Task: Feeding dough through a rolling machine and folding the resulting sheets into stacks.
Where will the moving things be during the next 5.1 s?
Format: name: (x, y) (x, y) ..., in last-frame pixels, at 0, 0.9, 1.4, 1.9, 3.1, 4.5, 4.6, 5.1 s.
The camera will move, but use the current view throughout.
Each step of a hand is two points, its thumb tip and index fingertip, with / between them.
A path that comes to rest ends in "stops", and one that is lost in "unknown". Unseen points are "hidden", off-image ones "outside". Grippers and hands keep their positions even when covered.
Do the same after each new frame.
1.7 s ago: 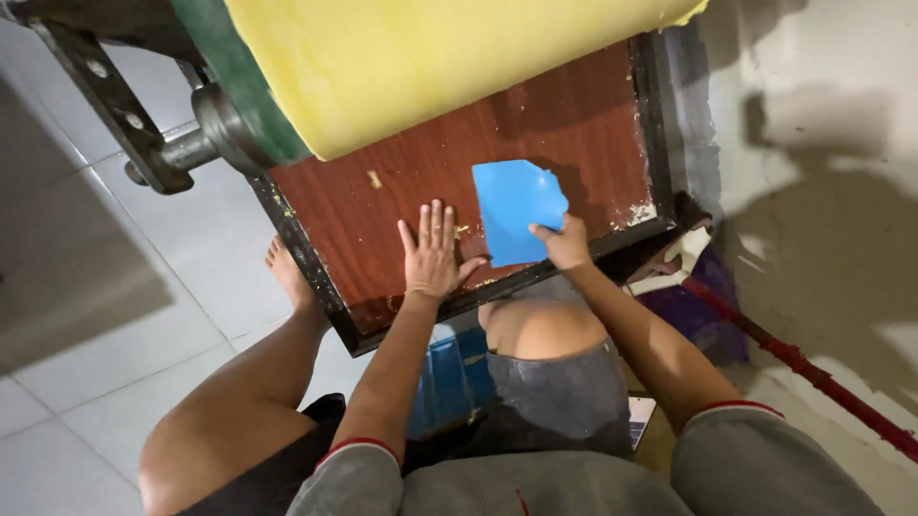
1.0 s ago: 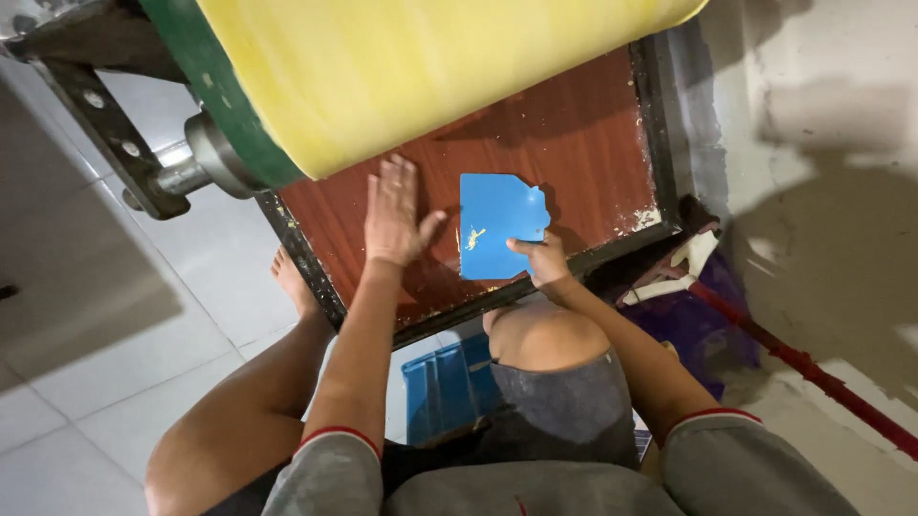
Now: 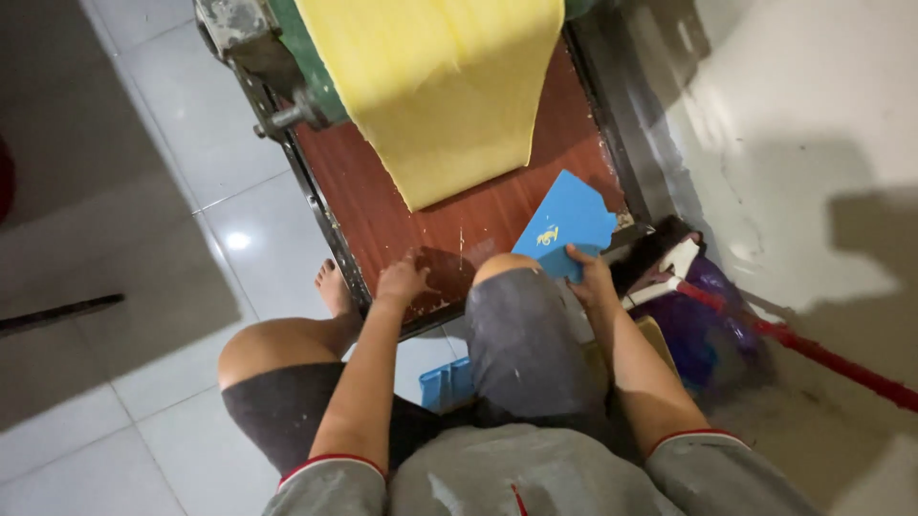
blue plastic dough scraper: (568, 225) (516, 154) (596, 200) (580, 199) stops
long yellow dough sheet: (442, 89) (442, 89) (442, 89) (442, 89) (465, 85) (432, 51) (432, 57) (426, 67)
left hand: (430, 270)/(416, 247) (423, 270)/(409, 262) (370, 237)/(347, 212) (359, 153)/(341, 132) (409, 183)/(397, 168) (404, 126)/(400, 118) (408, 132)/(403, 138) (420, 162)/(400, 147)
right hand: (562, 238)/(575, 232) (516, 171)/(538, 166) (605, 199)/(630, 204) (526, 81)/(545, 53) (516, 157)/(531, 151) (524, 65)/(523, 45) (523, 83)/(529, 81) (518, 123)/(529, 110)

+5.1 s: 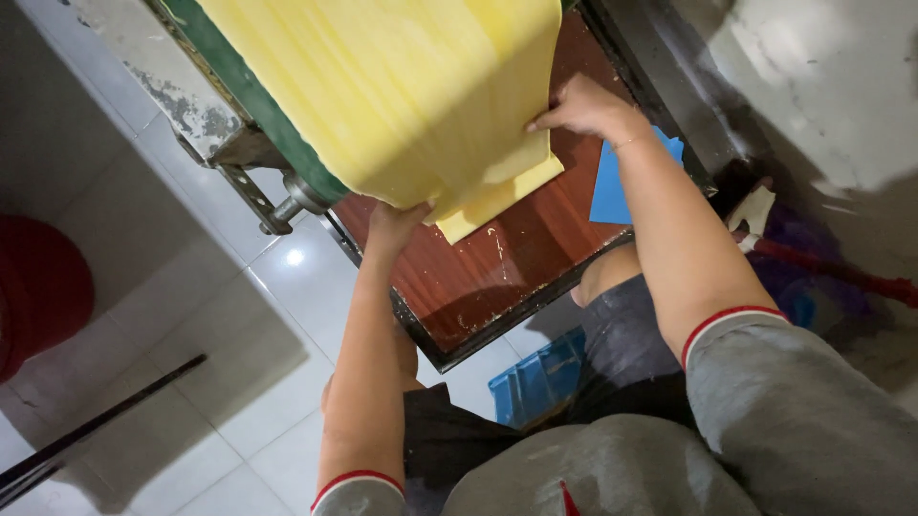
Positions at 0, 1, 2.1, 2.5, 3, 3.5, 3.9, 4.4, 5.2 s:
long yellow dough sheet: (416, 97) (425, 99) (406, 61) (411, 60) (444, 59) (462, 53) (462, 58) (440, 62) (451, 71)
left hand: (433, 201)/(410, 184) (438, 236)/(437, 234) (402, 193)/(371, 179) (402, 191)/(394, 193) (426, 202)/(412, 200) (452, 221)/(433, 219) (456, 236)/(436, 221) (422, 180)/(367, 168) (424, 182)/(411, 210)
right hand: (530, 131)/(539, 112) (547, 169)/(554, 164) (492, 118)/(504, 57) (498, 114)/(504, 110) (515, 160)/(548, 126) (546, 173)/(550, 153) (548, 176)/(550, 155) (512, 143)/(540, 102) (516, 88)/(520, 64)

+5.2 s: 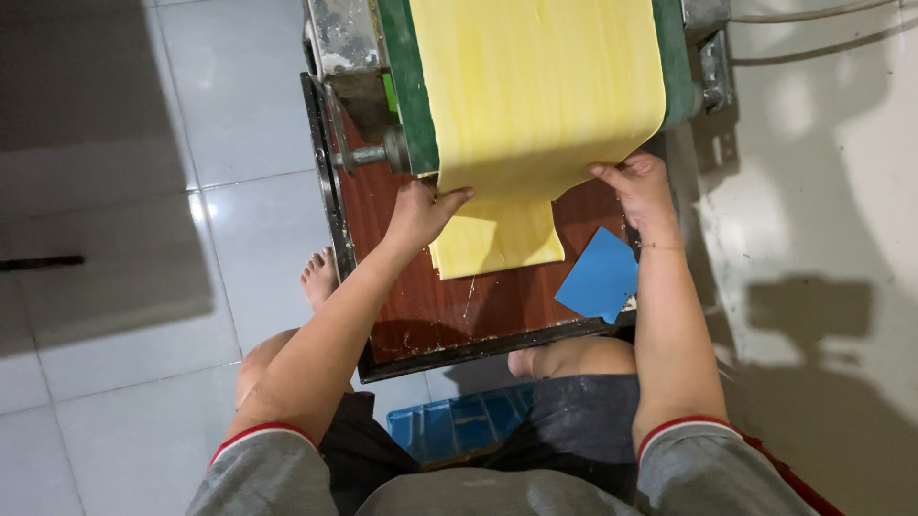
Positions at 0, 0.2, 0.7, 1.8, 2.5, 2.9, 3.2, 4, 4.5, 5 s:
long yellow dough sheet: (531, 129) (529, 131) (527, 135) (525, 134) (527, 136) (524, 142) (523, 143) (516, 150) (515, 154) (515, 144)
left hand: (467, 201)/(441, 219) (464, 213)/(441, 225) (459, 247)/(435, 239) (447, 275)/(443, 273) (490, 190)/(459, 182) (479, 197)/(453, 213) (469, 223)/(440, 230) (463, 285)/(439, 274) (445, 280)/(437, 261) (450, 277)/(436, 251)
right hand: (585, 169)/(595, 154) (577, 183)/(580, 170) (549, 211)/(561, 209) (548, 231)/(557, 212) (583, 164)/(601, 139) (577, 185)/(582, 173) (562, 203)/(576, 206) (550, 254)/(565, 250) stops

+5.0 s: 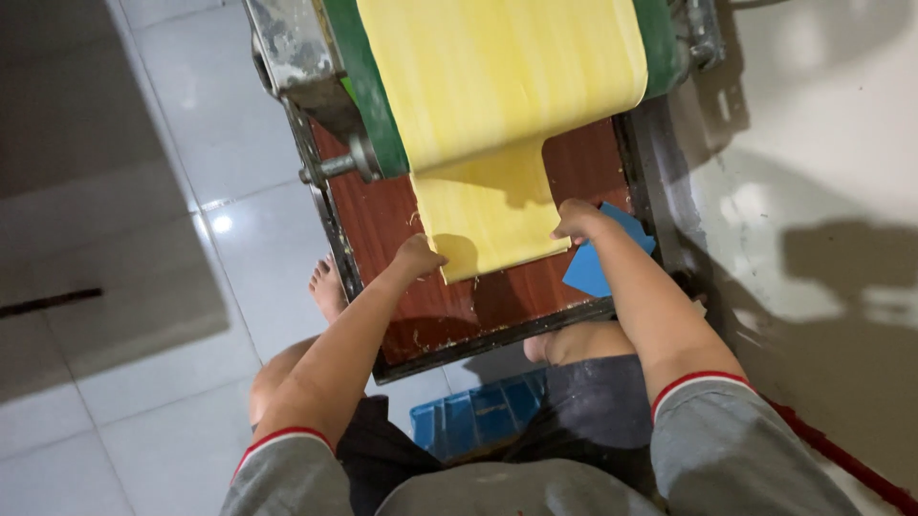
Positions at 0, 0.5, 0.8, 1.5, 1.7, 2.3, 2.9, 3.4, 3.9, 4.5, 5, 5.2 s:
left hand: (446, 267)/(431, 242) (467, 186)/(436, 169) (466, 178)/(444, 188) (462, 202)/(442, 209) (465, 218)/(441, 221) (459, 271)/(442, 261) (453, 278)/(445, 279) (465, 188)/(417, 160) (454, 181)/(439, 176) (465, 240)/(435, 236) (468, 253)/(445, 243) (465, 268)/(443, 260)
right hand: (554, 237)/(563, 231) (549, 156)/(571, 110) (568, 146)/(577, 129) (558, 166)/(561, 155) (552, 183)/(557, 177) (547, 227)/(559, 222) (546, 241)/(568, 230) (554, 160)/(573, 124) (565, 153)/(575, 136) (537, 197)/(575, 206) (542, 242)/(561, 237) (548, 243)/(567, 235)

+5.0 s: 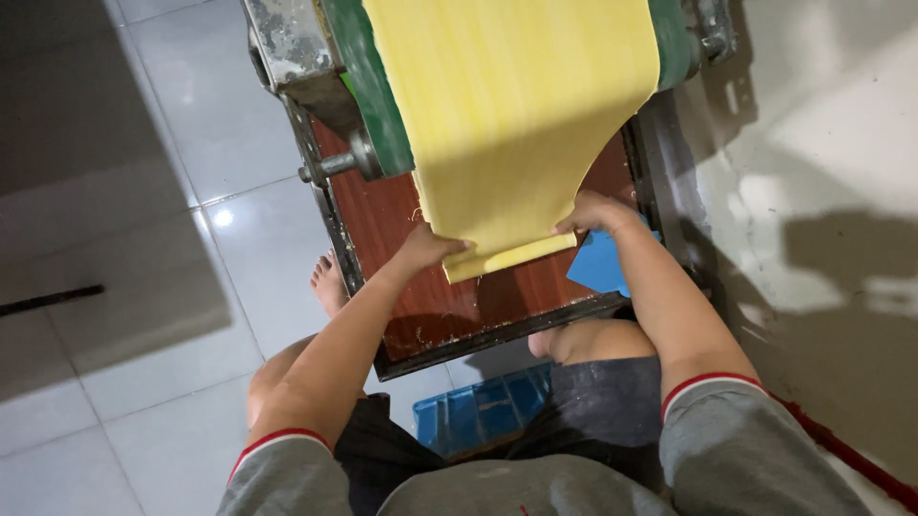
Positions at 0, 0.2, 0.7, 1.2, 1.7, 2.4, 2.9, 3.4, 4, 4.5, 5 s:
left hand: (467, 247)/(444, 236) (465, 262)/(442, 254) (451, 266)/(440, 265) (443, 265)/(442, 270) (461, 169)/(430, 181) (463, 211)/(451, 209) (471, 256)/(445, 239) (462, 278)/(441, 264) (458, 276)/(439, 278) (448, 248)/(413, 225) (457, 205)/(439, 203)
right hand: (543, 235)/(561, 230) (549, 236)/(568, 228) (558, 229)/(570, 227) (559, 213)/(571, 207) (575, 133)/(584, 116) (561, 173)/(567, 167) (548, 228)/(572, 231) (556, 242)/(581, 232) (558, 244)/(573, 238) (555, 228)/(588, 232) (568, 159)/(570, 144)

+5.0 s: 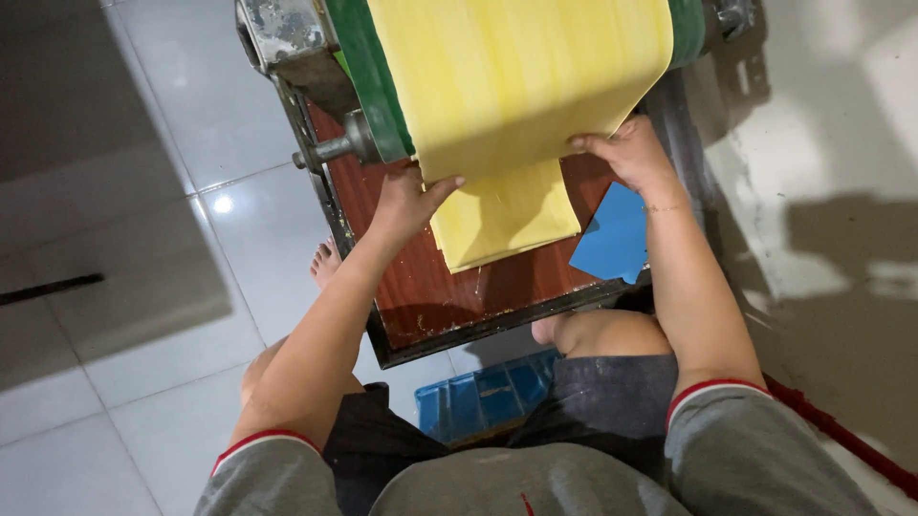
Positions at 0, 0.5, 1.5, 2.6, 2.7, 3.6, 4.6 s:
left hand: (457, 192)/(438, 190) (453, 197)/(432, 210) (458, 259)/(441, 264) (463, 179)/(422, 165) (459, 175)/(414, 191) (457, 199)/(442, 205) (465, 260)/(449, 253)
right hand: (572, 144)/(574, 128) (566, 155)/(571, 144) (556, 224)/(578, 225) (574, 122)/(587, 94) (580, 121)/(588, 103) (570, 156)/(577, 137) (560, 231)/(574, 219)

